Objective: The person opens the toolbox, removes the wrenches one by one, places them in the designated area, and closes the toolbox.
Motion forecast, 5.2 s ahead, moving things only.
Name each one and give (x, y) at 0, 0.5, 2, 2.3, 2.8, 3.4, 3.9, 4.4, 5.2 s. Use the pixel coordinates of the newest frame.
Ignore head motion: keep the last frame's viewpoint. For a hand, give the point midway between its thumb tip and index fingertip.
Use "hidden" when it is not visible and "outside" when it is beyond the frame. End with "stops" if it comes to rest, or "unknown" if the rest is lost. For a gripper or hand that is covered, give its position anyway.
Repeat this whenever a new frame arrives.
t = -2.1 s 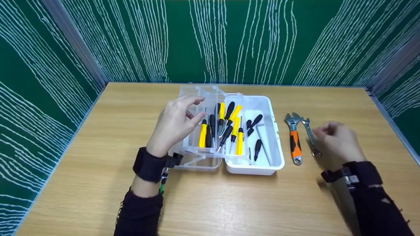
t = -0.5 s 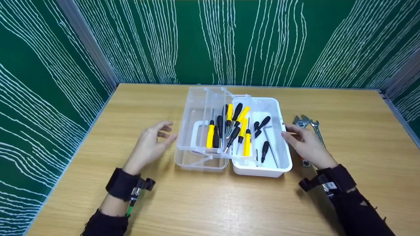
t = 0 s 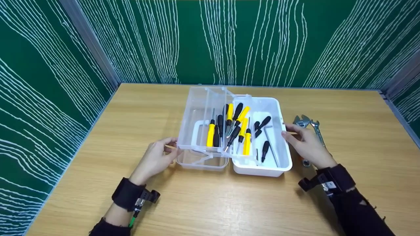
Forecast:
white plastic toolbox with clear hinged lid: (233, 132) (233, 132) (235, 130) (236, 129) (239, 127) (242, 127) (245, 127) (251, 127) (255, 127)
left hand: (188, 144) (192, 152) (189, 137) (194, 129) (201, 125) (215, 128) (220, 127) (234, 126) (249, 127)

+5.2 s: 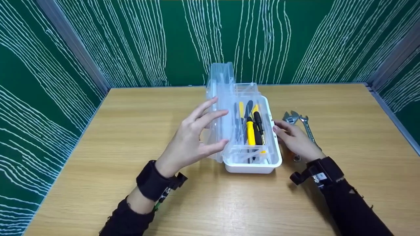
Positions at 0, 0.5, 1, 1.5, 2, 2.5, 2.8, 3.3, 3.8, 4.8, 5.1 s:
white plastic toolbox with clear hinged lid: (242, 125) (243, 124) (245, 124) (245, 125) (246, 125) (249, 126) stops
left hand: (236, 125) (244, 125) (255, 128) (266, 132) (276, 137) (285, 141) (287, 144) (288, 147) (288, 151) (253, 126) (248, 126)

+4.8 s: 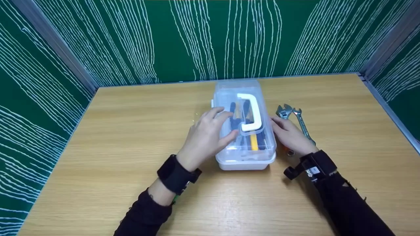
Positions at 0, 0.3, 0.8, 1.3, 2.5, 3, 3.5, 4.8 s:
left hand: (245, 122) (240, 122) (236, 125) stops
right hand: (274, 117) (275, 116) (270, 119) (269, 119) (280, 110) (277, 110) (275, 112) (273, 117)

